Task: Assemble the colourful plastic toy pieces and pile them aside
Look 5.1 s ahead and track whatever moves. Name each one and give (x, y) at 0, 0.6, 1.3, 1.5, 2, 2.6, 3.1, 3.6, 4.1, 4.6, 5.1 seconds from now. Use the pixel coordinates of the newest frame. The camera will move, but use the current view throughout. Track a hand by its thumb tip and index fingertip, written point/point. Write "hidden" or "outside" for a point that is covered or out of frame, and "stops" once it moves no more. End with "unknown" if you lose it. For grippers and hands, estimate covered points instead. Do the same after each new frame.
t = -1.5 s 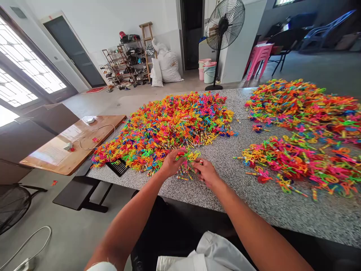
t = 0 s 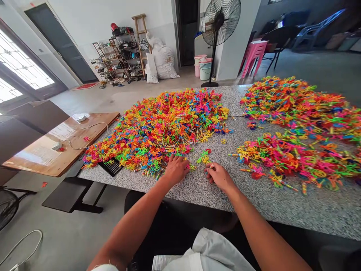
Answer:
small striped toy stick: (210, 167) (205, 166) (199, 169) (200, 171) (200, 173) (200, 174) (206, 177) hidden hidden hidden hidden
yellow plastic loop piece: (192, 167) (187, 166) (191, 167) (192, 167) (193, 168) (194, 168) (199, 173) hidden hidden hidden hidden
green and yellow plastic loop pieces: (204, 157) (204, 157) (204, 157) (204, 157) (204, 157) (204, 157) (204, 157) (205, 158) (186, 158) (185, 163) (189, 164)
left hand: (189, 169)/(190, 166) (191, 161)/(189, 164) (196, 174)/(193, 175) (196, 174)/(194, 176) (196, 175)/(193, 176) (197, 176)/(194, 177) (196, 177)/(196, 182) (204, 163)/(201, 160) (184, 162)/(182, 162) (185, 167)/(184, 167) (190, 163)/(187, 170)
right hand: (206, 169)/(205, 168) (201, 170)/(202, 165) (201, 172)/(197, 171) (202, 173)/(200, 174) (203, 175)/(201, 175) (203, 175)/(202, 173) (205, 179)/(205, 178) (234, 156)/(234, 156) (193, 167)/(193, 164) (189, 168)/(187, 160) (194, 167)/(194, 168)

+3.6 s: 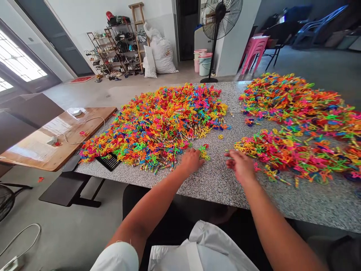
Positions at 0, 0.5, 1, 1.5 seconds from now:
green and yellow plastic loop pieces: (203, 153) (184, 153) (183, 157) (187, 159)
left hand: (202, 159)/(199, 155) (182, 157)/(180, 157) (183, 162)/(182, 162) (188, 158)/(185, 164)
right hand: (231, 151)/(231, 151) (191, 162)/(190, 160) (187, 163)/(185, 155) (192, 162)/(192, 163)

